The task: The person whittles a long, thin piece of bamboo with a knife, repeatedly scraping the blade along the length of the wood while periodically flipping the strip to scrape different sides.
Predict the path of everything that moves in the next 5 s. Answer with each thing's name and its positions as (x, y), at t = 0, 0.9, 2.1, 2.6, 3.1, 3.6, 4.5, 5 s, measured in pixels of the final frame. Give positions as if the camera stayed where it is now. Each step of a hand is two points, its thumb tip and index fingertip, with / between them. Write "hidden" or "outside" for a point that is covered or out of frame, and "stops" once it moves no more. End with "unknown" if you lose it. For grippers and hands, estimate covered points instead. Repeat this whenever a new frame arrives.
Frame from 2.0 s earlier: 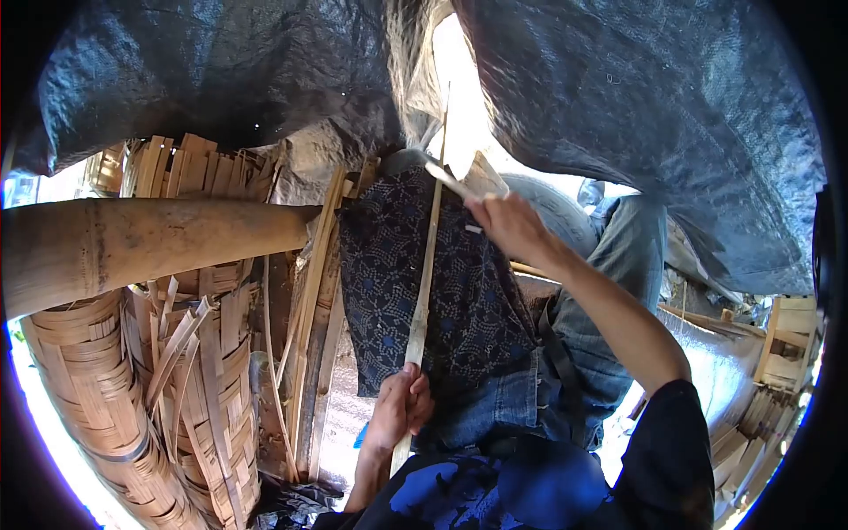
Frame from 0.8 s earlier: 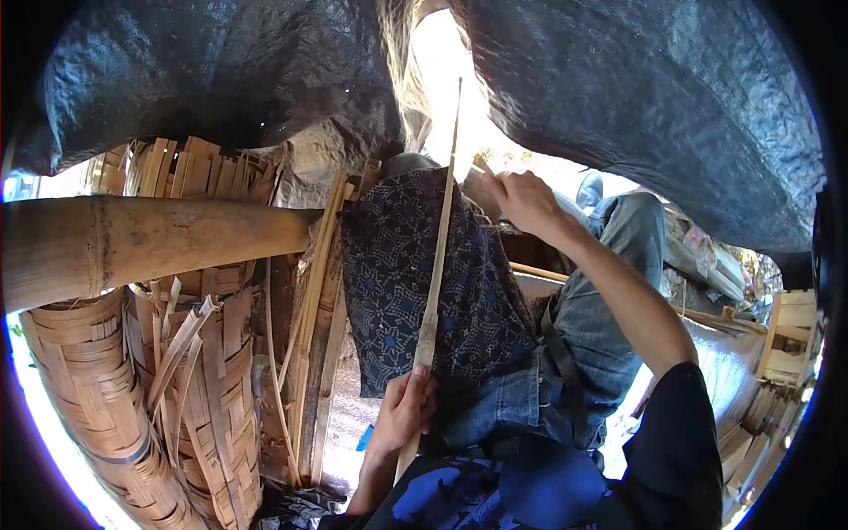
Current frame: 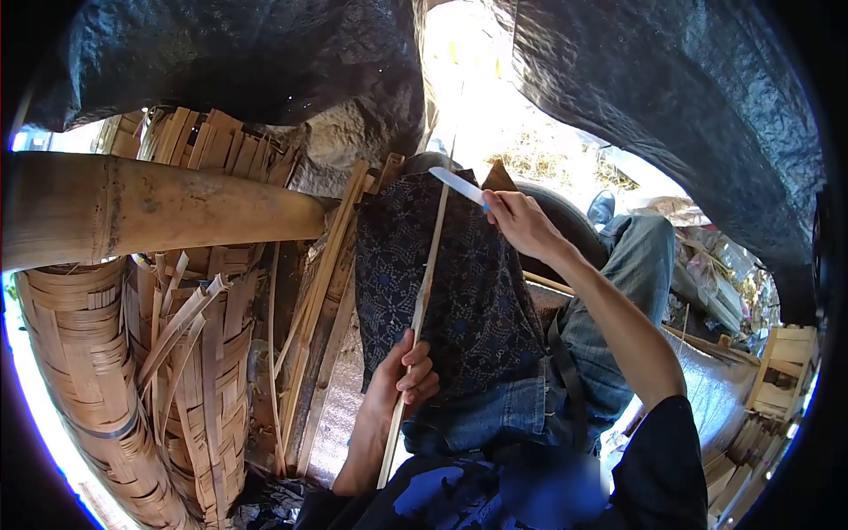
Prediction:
knife with blue handle: (480, 197) (469, 275) (476, 299) (467, 290) (467, 289) (465, 266) (479, 295) (475, 294)
right hand: (484, 192)/(494, 218) (475, 273)/(499, 284) (479, 306)/(501, 308) (471, 298)/(495, 304) (465, 299)/(495, 299) (465, 276)/(490, 281) (487, 305)/(509, 314) (474, 302)/(505, 314)

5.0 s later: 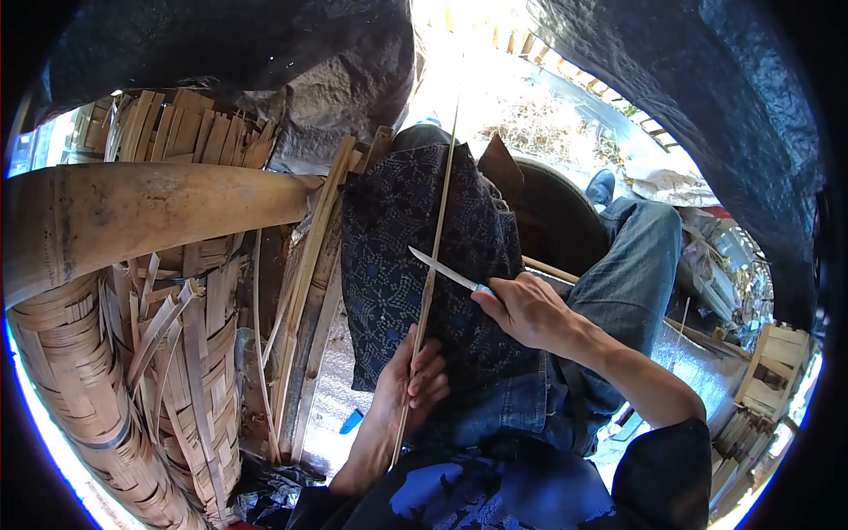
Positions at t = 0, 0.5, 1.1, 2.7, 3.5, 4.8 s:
long thin bamboo strip: (433, 265) (433, 270) (423, 260) (430, 269) (433, 266) (430, 299)
knife with blue handle: (473, 286) (462, 211) (474, 229) (460, 223) (475, 276) (492, 138)
left hand: (409, 326)/(413, 368) (408, 338)/(411, 380) (402, 324)/(405, 366) (408, 335)/(414, 377) (408, 328)/(415, 369) (400, 364)/(411, 408)
right hand: (473, 296)/(505, 307) (470, 220)/(500, 242) (484, 243)/(505, 260) (469, 226)/(501, 243) (481, 285)/(511, 298) (490, 136)/(503, 164)

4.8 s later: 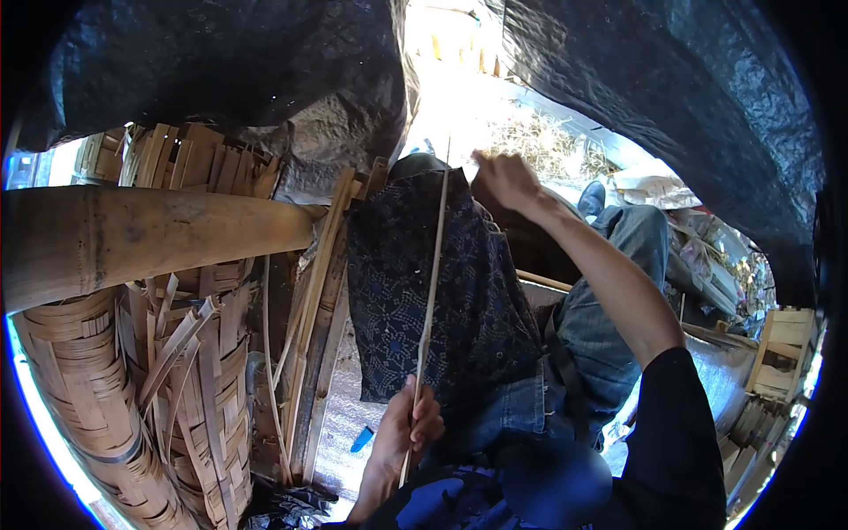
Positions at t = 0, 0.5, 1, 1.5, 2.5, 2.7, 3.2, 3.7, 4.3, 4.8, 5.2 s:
long thin bamboo strip: (429, 311) (431, 276) (432, 286) (429, 308) (432, 286) (431, 293) (424, 292) (431, 283) (438, 283) stops
knife with blue handle: (480, 162) (467, 277) (467, 251) (475, 178) (464, 246) (462, 217) (501, 185) (466, 282) (467, 238) (458, 281) (460, 278)
left hand: (405, 373)/(416, 412) (410, 333)/(418, 369) (412, 341)/(421, 378) (406, 369)/(415, 408) (412, 341)/(420, 378) (410, 349)/(419, 389) (405, 350)/(414, 388) (411, 329)/(421, 366) (416, 335)/(426, 373) stops
right hand: (478, 160)/(491, 185) (476, 286)/(504, 291) (472, 259)/(508, 275) (474, 177)/(496, 205) (469, 254)/(507, 266) (470, 224)/(500, 242) (495, 179)/(516, 210) (472, 292)/(508, 297) (471, 250)/(506, 262) (465, 286)/(499, 301) (465, 280)/(499, 296)

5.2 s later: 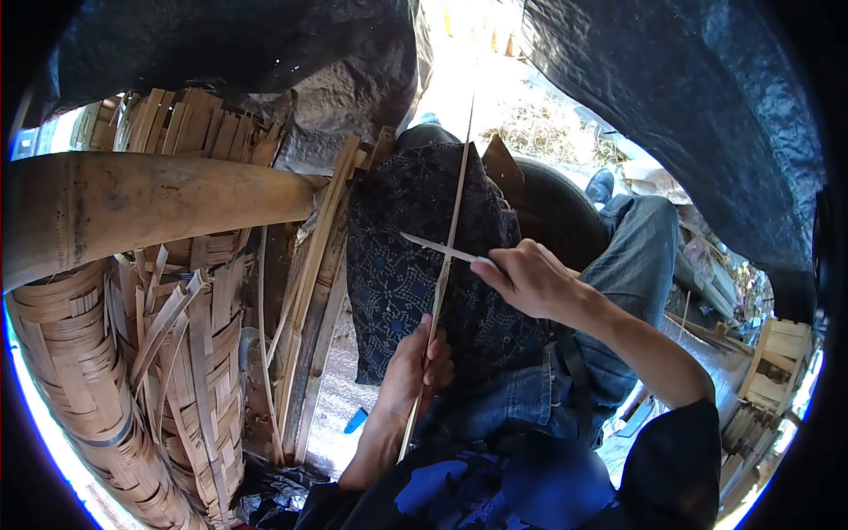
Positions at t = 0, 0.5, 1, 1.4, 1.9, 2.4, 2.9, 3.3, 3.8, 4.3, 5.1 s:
long thin bamboo strip: (447, 260) (444, 261) (453, 261) (445, 257) (438, 287) (433, 238) (448, 249) (449, 257) (452, 258) (444, 277) (448, 255)
knife with blue handle: (469, 257) (475, 206) (484, 233) (476, 224) (498, 150) (481, 239) (460, 220) (493, 151) (480, 234) (502, 139) (467, 227)
left hand: (422, 315)/(430, 356) (418, 316)/(426, 356) (427, 312)/(435, 354) (421, 314)/(429, 355) (408, 351)/(418, 394) (421, 301)/(425, 343) (434, 313)/(436, 356) (430, 324)/(437, 366) (436, 321)/(439, 360) (423, 344)/(431, 384) (444, 315)/(433, 338)
right hand: (475, 259)/(509, 278) (484, 218)/(510, 246) (490, 251)/(522, 267) (482, 232)/(515, 252) (495, 152)/(512, 183) (490, 248)/(510, 253) (463, 229)/(493, 236) (484, 156)/(505, 171) (484, 244)/(508, 256) (494, 144)/(509, 160) (472, 236)/(499, 249)

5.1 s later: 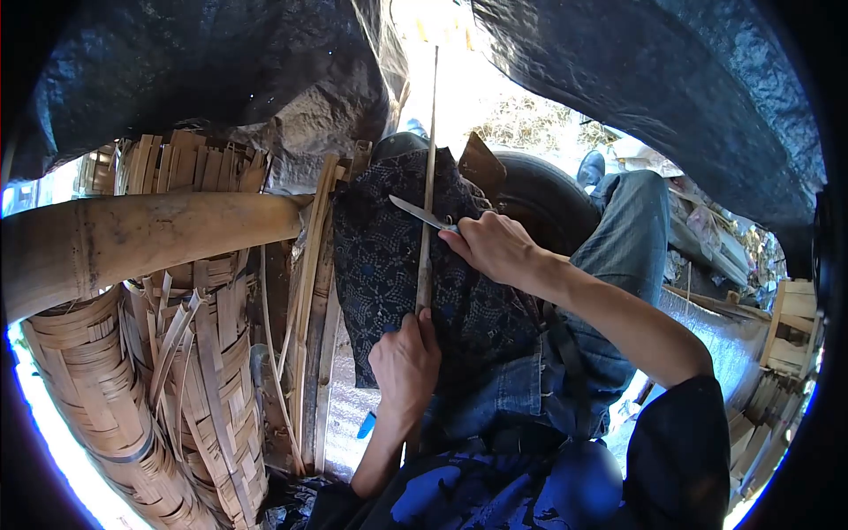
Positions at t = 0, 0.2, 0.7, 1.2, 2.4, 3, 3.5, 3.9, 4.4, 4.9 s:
long thin bamboo strip: (424, 254) (426, 260) (406, 253) (406, 257) (411, 248) (412, 252) (420, 245) (414, 249) (417, 253) (432, 262)
knife with blue handle: (441, 225) (458, 166) (467, 210) (423, 221) (435, 251) (456, 167) (452, 248) (444, 246) (448, 164) (458, 236)
left hand: (425, 313)/(419, 336) (423, 329)/(419, 353) (388, 316)/(406, 354) (390, 319)/(403, 356) (402, 310)/(414, 345) (404, 316)/(418, 352) (412, 301)/(419, 333) (408, 306)/(416, 342) (409, 314)/(421, 349) (433, 317)/(422, 341)
right hand: (446, 234)/(477, 243) (475, 184)/(487, 183) (476, 209)/(495, 239) (431, 232)/(463, 242) (440, 263)/(476, 264) (458, 169)/(479, 195) (457, 255)/(490, 263) (445, 252)/(480, 258) (457, 172)/(477, 192) (456, 244)/(491, 260)

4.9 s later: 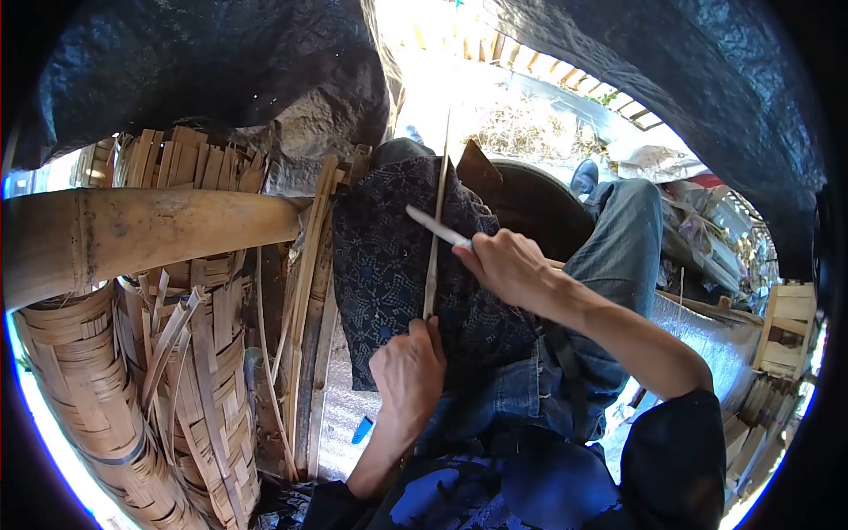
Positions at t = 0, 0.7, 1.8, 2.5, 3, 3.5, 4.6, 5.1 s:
long thin bamboo strip: (432, 265) (405, 261) (413, 253) (407, 258) (423, 270) (432, 267) (406, 271) (409, 286)
knife with blue handle: (458, 240) (441, 251) (454, 248) (439, 253) (473, 154) (460, 249) (432, 248) (439, 167)
left hand: (433, 320)/(422, 344) (387, 320)/(400, 355) (403, 315)/(412, 352) (400, 319)/(407, 358) (413, 334)/(422, 368) (425, 328)/(421, 355) (388, 329)/(395, 361) (390, 354)/(393, 386)
right hand: (457, 248)/(490, 264) (446, 258)/(478, 268) (458, 254)/(493, 266) (444, 262)/(475, 263) (472, 161)/(483, 170) (459, 254)/(498, 272) (433, 255)/(473, 265) (441, 171)/(468, 193)

